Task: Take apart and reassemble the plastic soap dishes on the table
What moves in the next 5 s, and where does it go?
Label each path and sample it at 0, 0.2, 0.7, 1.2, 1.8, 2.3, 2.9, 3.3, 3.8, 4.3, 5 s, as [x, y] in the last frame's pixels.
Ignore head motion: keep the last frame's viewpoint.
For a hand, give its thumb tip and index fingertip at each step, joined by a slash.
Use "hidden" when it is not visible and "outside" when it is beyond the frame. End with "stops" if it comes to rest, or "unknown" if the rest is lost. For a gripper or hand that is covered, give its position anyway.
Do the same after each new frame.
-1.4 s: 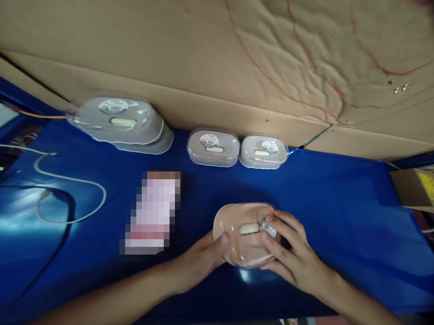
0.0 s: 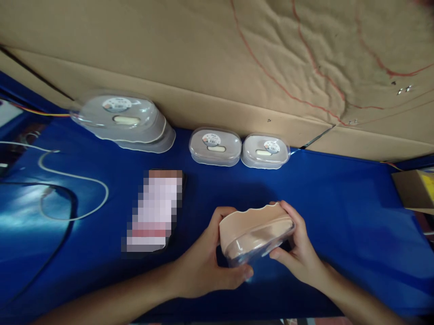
pink soap dish with clear lid: [256, 235] [258, 236] [258, 237] [258, 235] [254, 236] [252, 235] [256, 229] [261, 235] [262, 222] [287, 196] [312, 171]
left hand: [253, 271]/[240, 220] [253, 277]/[239, 220] [249, 268]/[247, 221] [230, 213]/[250, 212] [229, 211]/[250, 212] [229, 212]/[248, 212] [244, 262]/[243, 210] [242, 278]/[242, 213] [235, 225]/[249, 208] [243, 234]/[253, 227] [253, 267]/[258, 260]
right hand: [270, 254]/[283, 204] [272, 260]/[285, 206] [264, 281]/[292, 216] [268, 289]/[277, 206] [262, 286]/[269, 219] [258, 277]/[265, 220] [283, 261]/[286, 196] [289, 264]/[274, 216] [270, 252]/[279, 207] unknown

